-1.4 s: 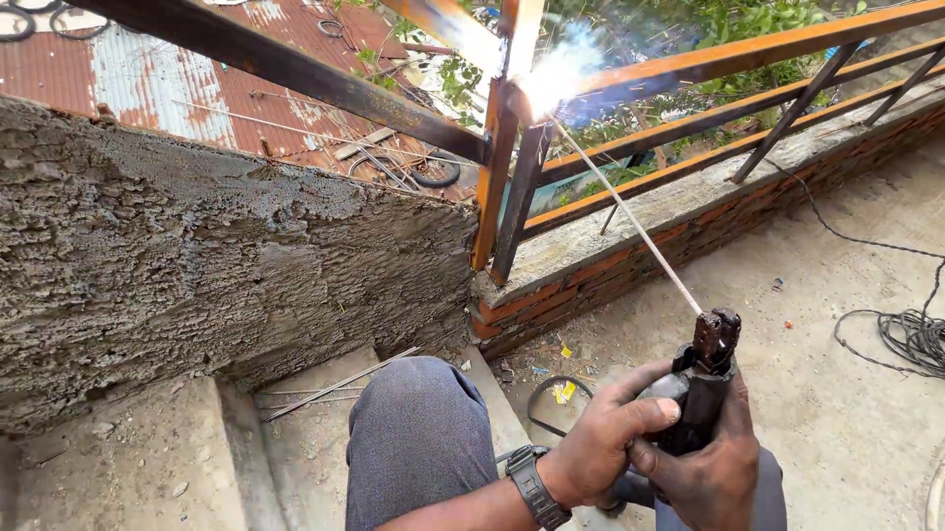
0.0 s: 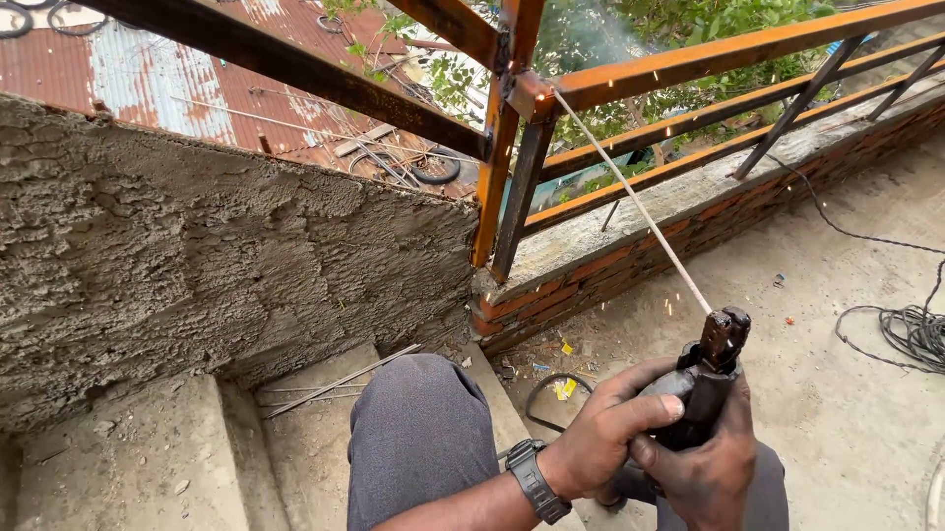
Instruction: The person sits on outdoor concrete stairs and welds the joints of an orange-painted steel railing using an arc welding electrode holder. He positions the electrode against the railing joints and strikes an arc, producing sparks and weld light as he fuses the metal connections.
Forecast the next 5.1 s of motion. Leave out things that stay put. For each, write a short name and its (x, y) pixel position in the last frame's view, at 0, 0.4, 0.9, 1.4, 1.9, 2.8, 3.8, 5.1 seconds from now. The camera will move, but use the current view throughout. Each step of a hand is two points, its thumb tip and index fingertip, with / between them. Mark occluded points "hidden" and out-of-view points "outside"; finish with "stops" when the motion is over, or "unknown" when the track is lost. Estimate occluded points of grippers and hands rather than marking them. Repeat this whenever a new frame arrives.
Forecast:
black electrode holder with welding rod: (709, 378) (708, 375) (706, 374) (701, 372) (704, 373) (701, 371) (699, 370) (636, 369)
left hand: (668, 405)/(695, 372) (663, 401)/(692, 372) (666, 400)/(692, 369) (661, 395)/(686, 366) (663, 395)/(689, 367) (660, 390)/(684, 362) (658, 388)/(681, 360) (632, 393)/(622, 368)
right hand: (634, 437)/(701, 363) (633, 431)/(696, 357) (634, 434)/(696, 359) (631, 429)/(687, 358) (630, 429)/(694, 356) (621, 416)/(690, 356) (626, 420)/(689, 355) (580, 391)/(647, 352)

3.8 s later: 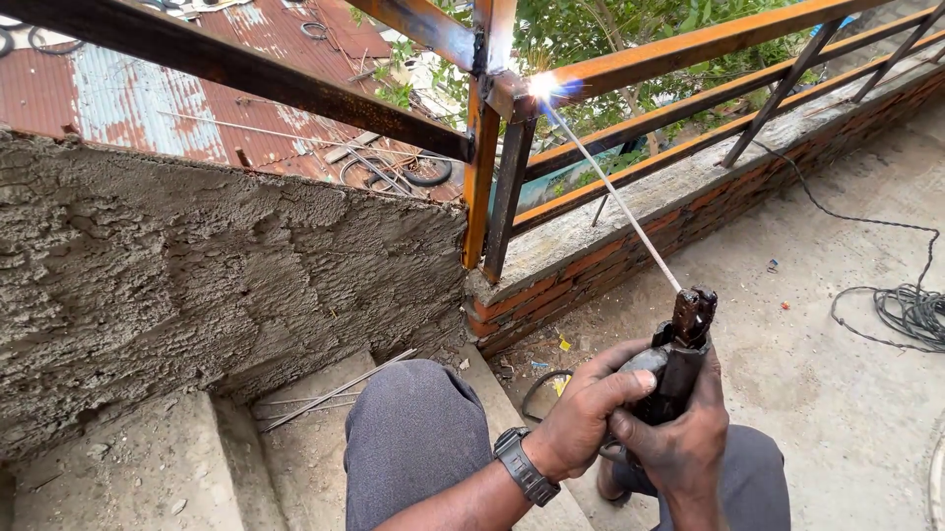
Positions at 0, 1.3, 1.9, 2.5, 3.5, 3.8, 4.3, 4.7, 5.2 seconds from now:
black electrode holder with welding rod: (681, 358) (622, 360) stops
left hand: (640, 379)/(665, 350) (617, 384)/(608, 360) stops
right hand: (610, 412)/(672, 344) (569, 385)/(633, 344) (576, 379)/(630, 341) stops

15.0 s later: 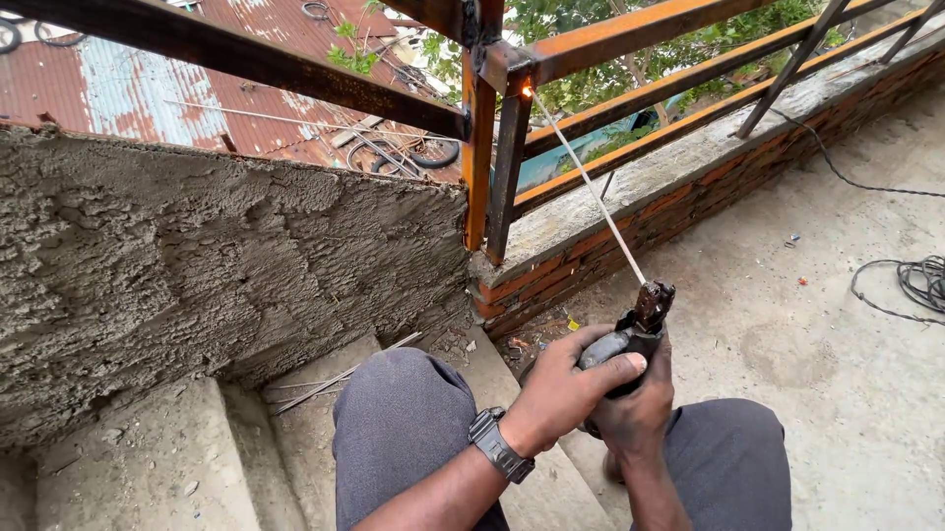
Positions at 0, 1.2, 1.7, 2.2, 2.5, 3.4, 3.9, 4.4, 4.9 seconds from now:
black electrode holder with welding rod: (641, 338) (674, 356) (618, 348) (580, 352) (579, 347) (585, 345) (605, 341) (569, 349) (649, 360)
left hand: (634, 367)/(625, 338) (657, 384)/(644, 340) (658, 396)/(596, 341) (613, 374)/(602, 353) (611, 370)/(601, 353) (616, 369)/(603, 355) (620, 380)/(599, 356) (578, 384)/(581, 354) (667, 420)/(611, 356)
right hand: (585, 367)/(643, 321) (620, 368)/(669, 341) (618, 374)/(644, 310) (599, 375)/(592, 313) (599, 372)/(596, 310) (607, 372)/(609, 305) (619, 367)/(627, 301) (603, 372)/(614, 308) (627, 396)/(658, 342)

